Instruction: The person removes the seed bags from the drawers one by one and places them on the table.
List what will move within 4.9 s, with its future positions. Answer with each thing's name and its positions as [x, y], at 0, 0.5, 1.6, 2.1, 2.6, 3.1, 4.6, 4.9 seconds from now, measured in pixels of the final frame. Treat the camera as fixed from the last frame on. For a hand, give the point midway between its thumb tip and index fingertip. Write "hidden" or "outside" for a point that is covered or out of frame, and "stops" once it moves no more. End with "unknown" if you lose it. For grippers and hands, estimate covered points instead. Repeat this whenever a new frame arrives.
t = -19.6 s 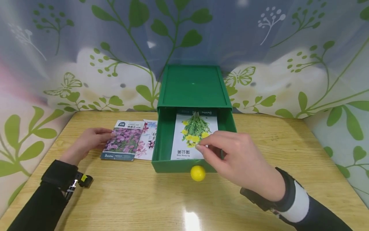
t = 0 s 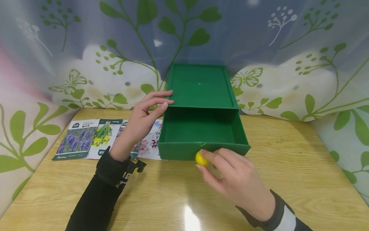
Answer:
green drawer with yellow knob: [203, 134] [203, 131] [201, 127] [200, 123] [201, 119] [200, 117] stops
right hand: [199, 159] [199, 153] [200, 142] [201, 139] [203, 136] [203, 136] [193, 147] [194, 150]

